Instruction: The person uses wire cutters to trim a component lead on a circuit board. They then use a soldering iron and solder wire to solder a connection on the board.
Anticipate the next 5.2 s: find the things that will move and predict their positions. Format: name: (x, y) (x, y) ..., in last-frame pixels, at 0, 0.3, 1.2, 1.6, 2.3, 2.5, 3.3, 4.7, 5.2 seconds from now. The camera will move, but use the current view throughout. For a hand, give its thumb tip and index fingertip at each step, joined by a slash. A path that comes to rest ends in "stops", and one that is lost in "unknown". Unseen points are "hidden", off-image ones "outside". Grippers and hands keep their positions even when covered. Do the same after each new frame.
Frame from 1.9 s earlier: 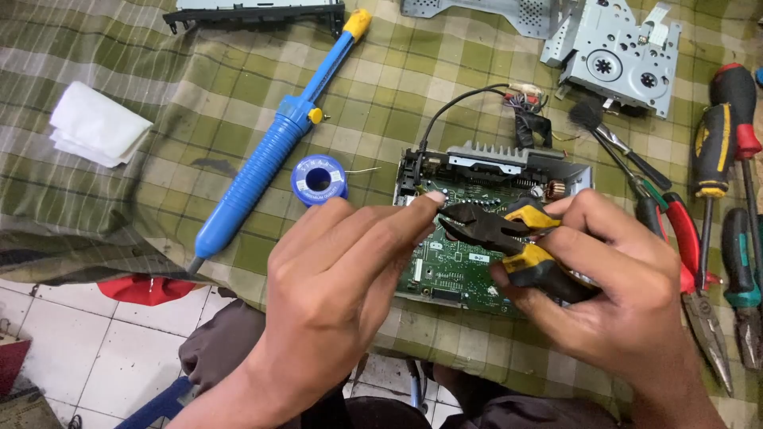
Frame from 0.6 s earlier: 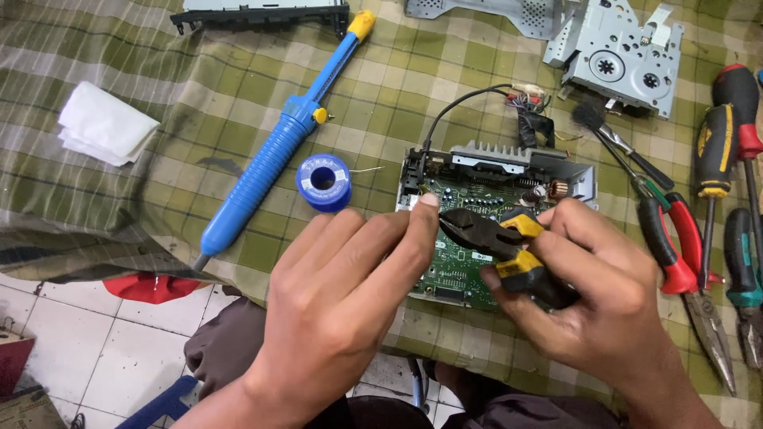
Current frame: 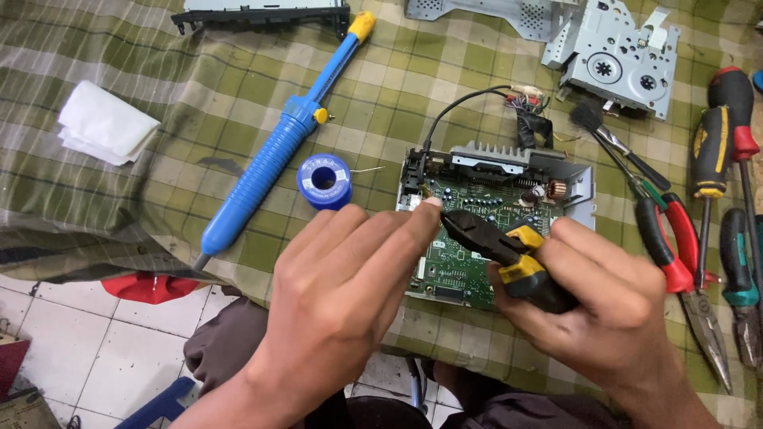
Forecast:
yellow and black wire cutters: (507, 253) (508, 244) (535, 242) (525, 244) (517, 243) (512, 241) (565, 225) (509, 248) (524, 243)
short black wire: hidden (434, 210) (454, 228) (453, 230) (445, 221) (449, 226) (462, 242) hidden hidden
left hand: (424, 225)/(434, 206) (424, 232)/(425, 223) (440, 243)/(456, 232) (438, 241)/(454, 235) (422, 235)/(444, 218) (426, 230)/(439, 216) (454, 263)/(454, 248) (438, 244)/(430, 263) (443, 244)/(447, 230)
right hand: (496, 267)/(552, 291) (496, 259)/(541, 278) (510, 258)/(558, 263) (496, 267)/(548, 271) (496, 263)/(530, 256) (492, 262)/(527, 255) (533, 242)/(569, 257) (503, 263)/(552, 275) (506, 253)/(568, 271)

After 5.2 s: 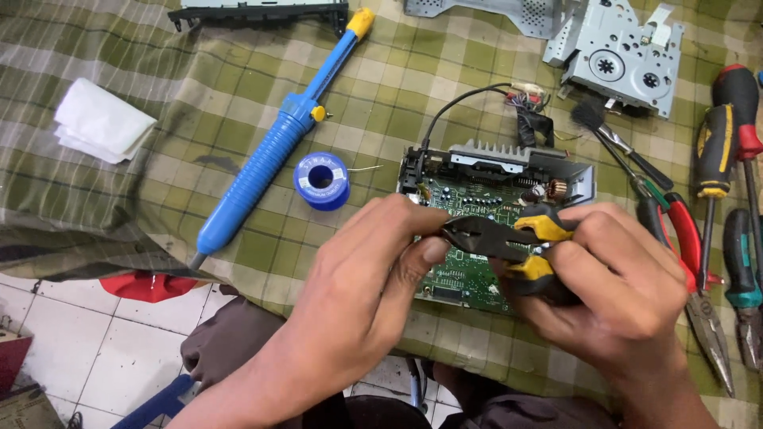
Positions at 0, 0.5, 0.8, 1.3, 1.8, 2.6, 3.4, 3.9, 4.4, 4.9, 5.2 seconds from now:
yellow and black wire cutters: (522, 245) (516, 300) (523, 279) (518, 261) (544, 259) (519, 252) (523, 249) (530, 249) (530, 256) (546, 243) (521, 257)
short black wire: hidden (440, 279) (455, 252) (452, 237) (454, 237) (446, 230) (446, 229) (447, 227) (451, 229) stops
left hand: (437, 248)/(441, 233) (399, 273)/(434, 291) (448, 260)/(447, 268) (443, 254)/(449, 241) (437, 258)/(439, 238) (441, 243)/(438, 233) (438, 241)/(441, 231) (436, 240)/(440, 225) (443, 244)/(443, 227) (448, 252)/(443, 234) (444, 252)/(444, 235)
right hand: (504, 256)/(567, 275) (494, 340)/(548, 343) (505, 312)/(536, 315) (489, 293)/(550, 291) (521, 300)/(503, 266) (489, 279)/(535, 274) (495, 266)/(550, 278) (502, 256)/(564, 281) (513, 256)/(571, 285) (512, 264)/(568, 265) (495, 293)/(526, 282)

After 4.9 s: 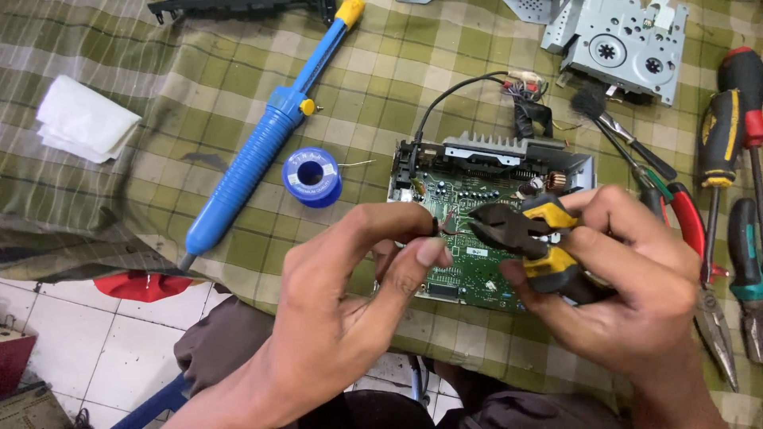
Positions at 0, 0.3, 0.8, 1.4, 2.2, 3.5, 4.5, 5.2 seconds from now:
yellow and black wire cutters: (540, 241) (514, 255) (512, 263) (510, 263) (514, 261) (506, 288) (490, 291) (499, 292)
short black wire: (438, 226) (439, 230) (436, 236) (445, 242) (432, 249) (443, 262) (417, 272) (421, 278)
left hand: (433, 254)/(429, 234) (429, 253)/(430, 235) (427, 252)/(429, 238) (437, 258)/(438, 243) (432, 264)/(422, 285) (427, 272)/(430, 266) (417, 287)/(404, 273) (402, 298)/(391, 286)
right hand: (504, 263)/(563, 263) (486, 293)/(519, 281) (490, 304)/(534, 306) (486, 302)/(521, 297) (499, 271)/(555, 285) (499, 329)/(499, 343) (481, 327)/(487, 337) (493, 327)/(502, 339)

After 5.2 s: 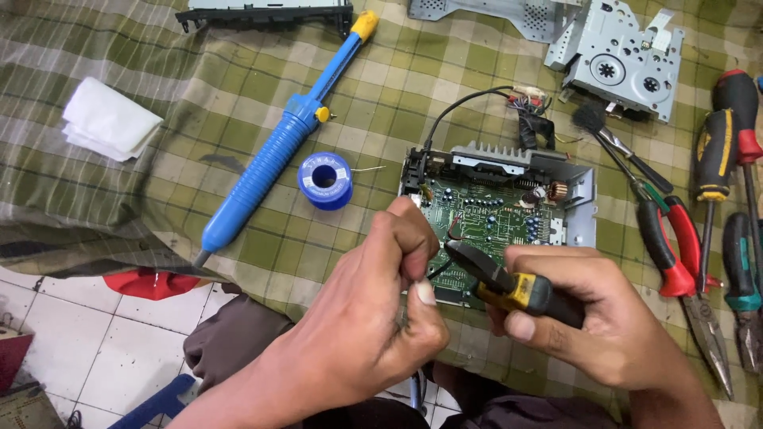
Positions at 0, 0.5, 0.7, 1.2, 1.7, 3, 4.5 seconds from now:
yellow and black wire cutters: (509, 287) (511, 284) (512, 283) (515, 276) (514, 276) (508, 267) (521, 250)
short black wire: (439, 271) (436, 270) (437, 269) (450, 250) (450, 248) (425, 245) (441, 223)
left hand: (420, 289)/(412, 277) (409, 289)/(400, 276) (411, 284)/(400, 276) (446, 262)/(409, 254) (436, 261)/(439, 251) (443, 249)/(436, 232) (438, 233)/(438, 216)
right hand: (504, 318)/(510, 332) (508, 317)/(504, 328) (504, 316)/(507, 329) (508, 309)/(506, 323) (505, 309)/(505, 318) (496, 299)/(506, 307) (494, 282)/(543, 282)

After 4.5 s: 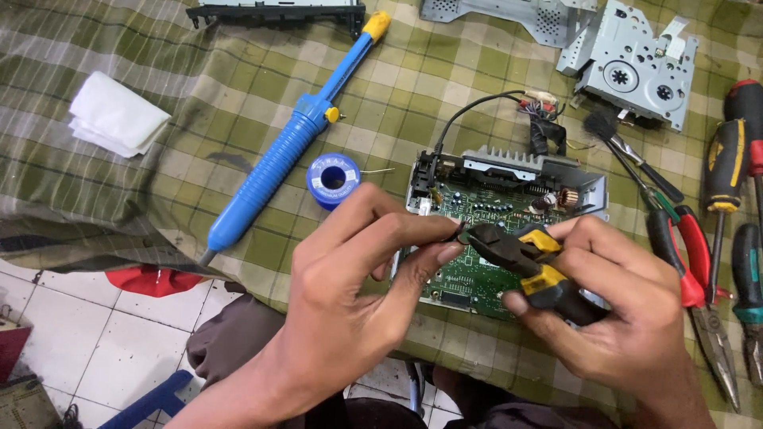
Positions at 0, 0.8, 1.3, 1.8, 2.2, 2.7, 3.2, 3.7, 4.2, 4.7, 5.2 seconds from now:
yellow and black wire cutters: (533, 260) (529, 256) (524, 257) (516, 259) (514, 265) (667, 196) (530, 263) (515, 279) (518, 272) outside (705, 227)
short black wire: (457, 232) (456, 230) (452, 229) (446, 225) (442, 228) (443, 237) (453, 236) (454, 250) (448, 247) (458, 265) (485, 289)
left hand: (453, 242)/(454, 225) (448, 238)/(451, 221) (444, 237)/(451, 221) (418, 233)/(437, 225) (423, 236)/(432, 230) (431, 238)/(427, 240) (443, 246)/(446, 240) (450, 263)/(449, 261) (444, 257)/(440, 275) (449, 271)/(447, 278) (473, 300)/(472, 285)
right hand: (505, 291)/(555, 293) (502, 285)/(548, 289) (501, 286)/(545, 290) (493, 283)/(545, 292) (492, 286)/(554, 310) (616, 200)/(675, 250) (505, 299)/(512, 281) (490, 309)/(535, 306) (486, 298)/(539, 300) (741, 183)/(751, 183) (761, 182)/outside

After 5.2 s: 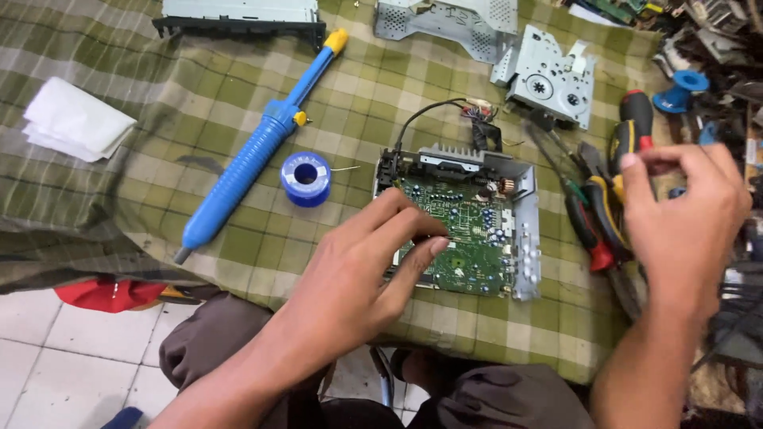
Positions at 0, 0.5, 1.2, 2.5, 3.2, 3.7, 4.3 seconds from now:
short black wire: (447, 237) (453, 229) (462, 236) (470, 246) (466, 231) (470, 237) (544, 191)
left hand: (439, 245)/(437, 238) (441, 237)/(443, 229) (453, 237)/(450, 238) (464, 245)/(456, 243) (455, 233)/(448, 224) (458, 237)/(454, 230) (375, 197)/(370, 163)
right hand: (635, 159)/(645, 161) (464, 228)/(464, 224) (471, 235)/(468, 240) (480, 246)/(488, 263) (510, 233)/(515, 229) (483, 233)/(485, 232) (573, 191)/(580, 189)

